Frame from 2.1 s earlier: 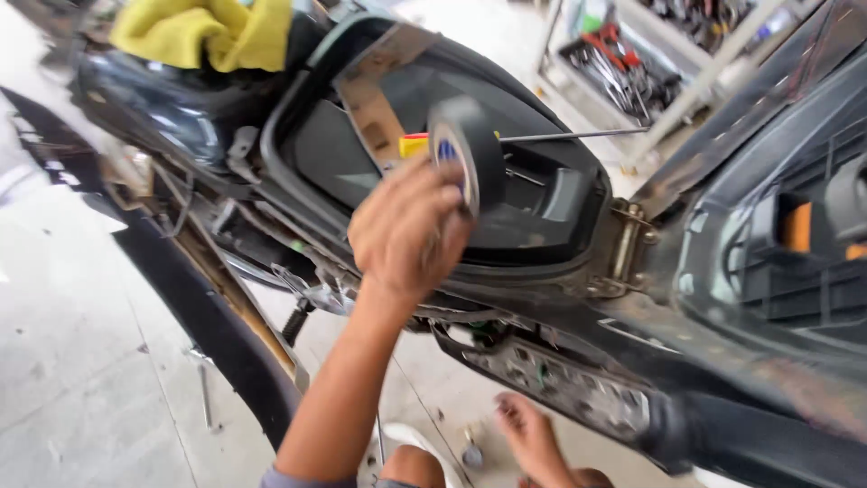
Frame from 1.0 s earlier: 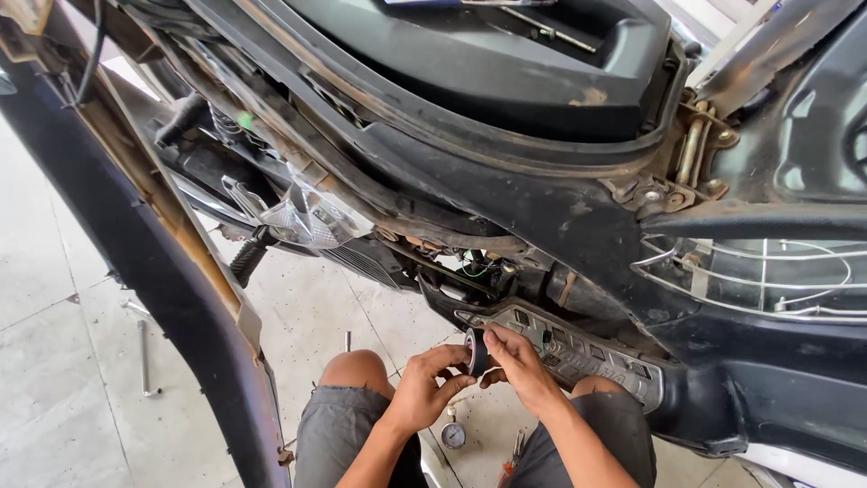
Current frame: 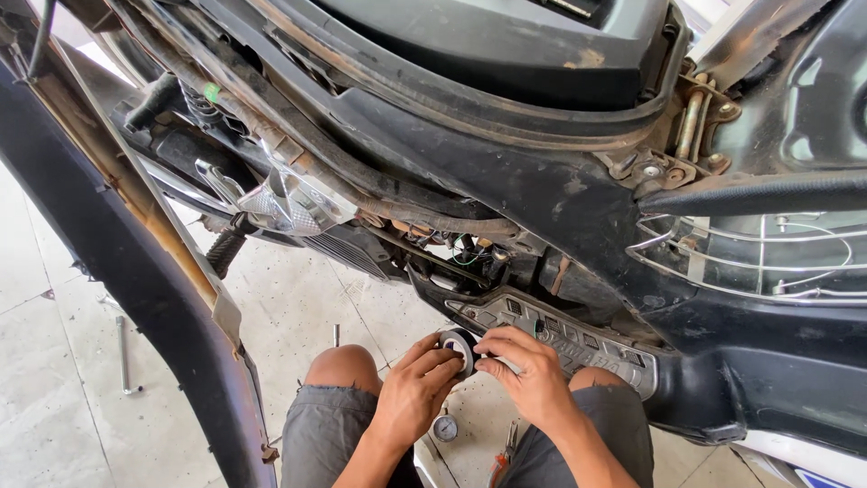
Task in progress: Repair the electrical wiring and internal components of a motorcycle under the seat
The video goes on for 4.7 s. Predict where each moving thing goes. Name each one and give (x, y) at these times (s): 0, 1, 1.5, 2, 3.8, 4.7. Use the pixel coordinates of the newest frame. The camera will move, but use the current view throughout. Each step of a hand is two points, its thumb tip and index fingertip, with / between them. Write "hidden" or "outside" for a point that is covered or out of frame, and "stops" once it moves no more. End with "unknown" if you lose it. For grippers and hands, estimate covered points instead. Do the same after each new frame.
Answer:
black electrical tape roll: (457, 352) (459, 354) (479, 372) (461, 371) hidden hidden
short strip of black tape: hidden hidden hidden hidden (523, 296) (488, 269)
green and black wires with connector: (470, 249) (470, 249) (470, 249) (470, 249) (470, 249) (491, 262)
left hand: (458, 380)/(463, 362) (454, 383)/(459, 360) (482, 394)/(469, 335) (476, 380)/(476, 360) unknown
right hand: (477, 368)/(476, 351) (486, 356)/(486, 350) (494, 359)/(491, 348) (498, 342)/(497, 336) (515, 299)/(515, 286) (499, 274)/(497, 278)

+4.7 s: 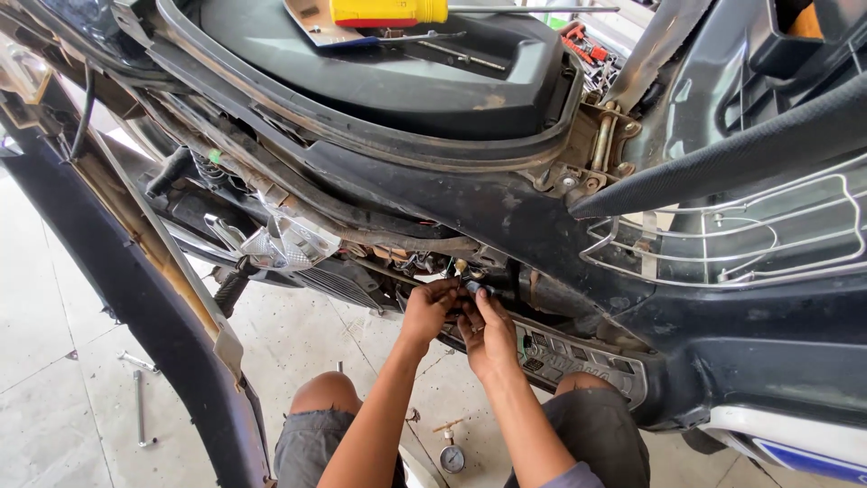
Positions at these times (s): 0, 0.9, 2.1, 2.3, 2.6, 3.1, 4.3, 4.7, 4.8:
left hand: (458, 293)/(462, 285) (461, 288)/(467, 283) (446, 295)/(455, 282) (438, 294)/(440, 288) (445, 293)/(446, 289) (451, 305)/(458, 299) (446, 302)/(454, 288) (458, 301)/(456, 299) (453, 299)/(451, 298)
right hand: (481, 289)/(481, 294) (468, 285)/(472, 296) (464, 287)/(466, 290) (466, 294)/(462, 288) (458, 290)/(459, 285) (470, 298)/(473, 300) (468, 294)/(466, 298) (474, 300)/(470, 303) (472, 302)/(470, 305)

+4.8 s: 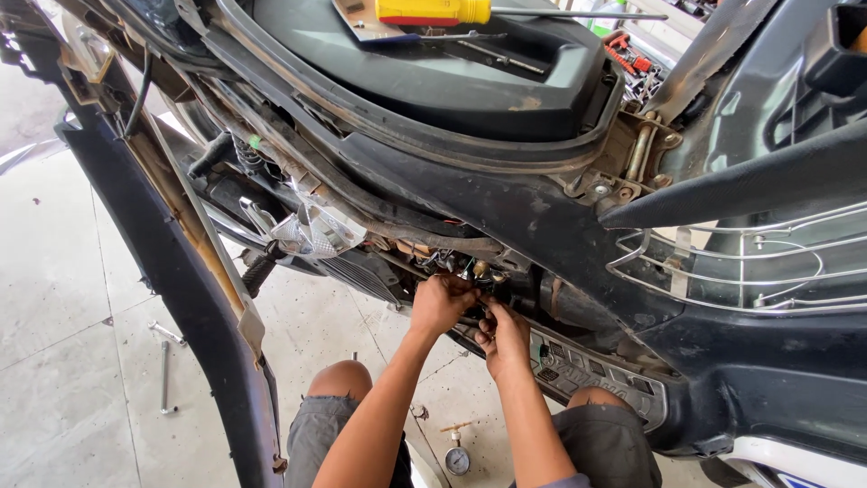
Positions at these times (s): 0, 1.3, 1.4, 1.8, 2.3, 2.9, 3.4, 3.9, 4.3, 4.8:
black electrical tape roll: hidden hidden hidden (494, 433) (465, 404) (456, 397) (462, 405) (459, 405) (480, 425) (486, 425)
left hand: (472, 296)/(470, 294) (523, 427)/(525, 395) outside/(539, 468) (483, 457)/(481, 432) (470, 443)/(465, 413) (468, 428)/(456, 401) (470, 432)/(462, 382) (473, 412)/(473, 399) (494, 439)/(489, 413) (485, 454)/(489, 428)

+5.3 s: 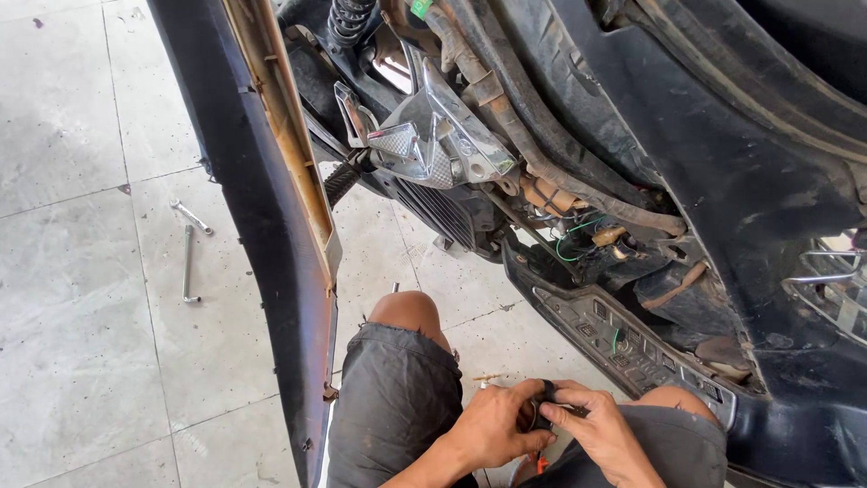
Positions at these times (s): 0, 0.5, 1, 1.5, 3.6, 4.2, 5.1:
short strip of black tape: hidden hidden hidden hidden (589, 295) (593, 316) hidden
green and black wires with connector: (587, 236) (587, 236) (587, 236) (587, 236) (587, 236) (587, 258) (577, 246)
left hand: (545, 441)/(546, 400) (542, 434)/(536, 411) (539, 452)/(560, 413) (546, 453)/(557, 435) outside (583, 257)/(579, 254) (578, 260)/(574, 243)
right hand: (542, 413)/(538, 413) (534, 404)/(527, 405) (558, 385)/(533, 387) (552, 422)/(540, 396) (571, 295)/(578, 277) (586, 310)/(588, 304) (583, 287)/(579, 287)

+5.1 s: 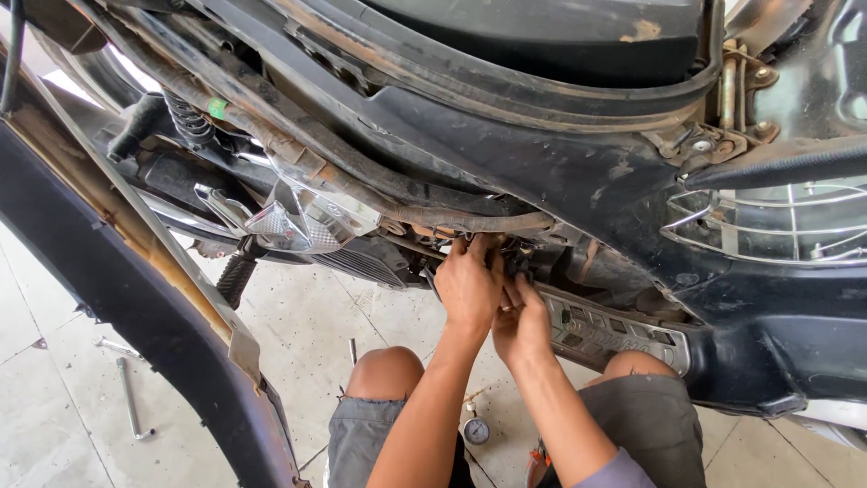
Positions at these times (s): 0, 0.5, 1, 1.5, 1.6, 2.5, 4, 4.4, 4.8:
left hand: (501, 258)/(492, 244) (507, 265)/(495, 255) (486, 260)/(484, 256) (486, 262)/(486, 255) (485, 264)/(487, 264) (486, 261)/(482, 268) (491, 267)/(474, 249) (494, 262)/(479, 249) (484, 274)/(484, 261)
right hand: (522, 278)/(520, 278) (507, 251)/(503, 244) (513, 240)/(502, 237) (515, 242)/(506, 237) (515, 242)/(508, 238) (517, 237)/(505, 234) (512, 242)/(500, 234) (511, 240)/(497, 235) (504, 256)/(502, 249)

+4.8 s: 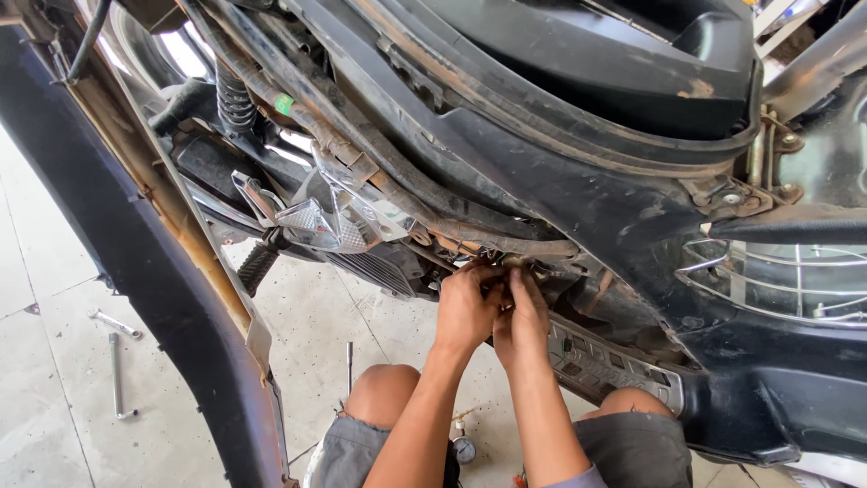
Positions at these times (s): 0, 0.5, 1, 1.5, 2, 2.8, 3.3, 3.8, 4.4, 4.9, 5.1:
green and black wires with connector: (504, 262) (499, 259) (507, 262) (517, 266) (523, 262) stops
left hand: (501, 289)/(502, 277) (485, 280)/(492, 273) (499, 269)/(499, 268) (513, 277)/(524, 274) (510, 258)/(516, 265) (510, 255)/(522, 258) (511, 255)/(529, 256) (512, 251)/(519, 245) stops
right hand: (518, 275)/(516, 267) (511, 263)/(514, 258) (511, 283)/(513, 269) (556, 276)/(549, 282) (573, 274)/(542, 257) (569, 267)/(539, 260) (571, 266)/(530, 258) (575, 275)/(542, 265) (571, 270)/(542, 266) (545, 272)/(544, 267) (562, 271)/(543, 265)

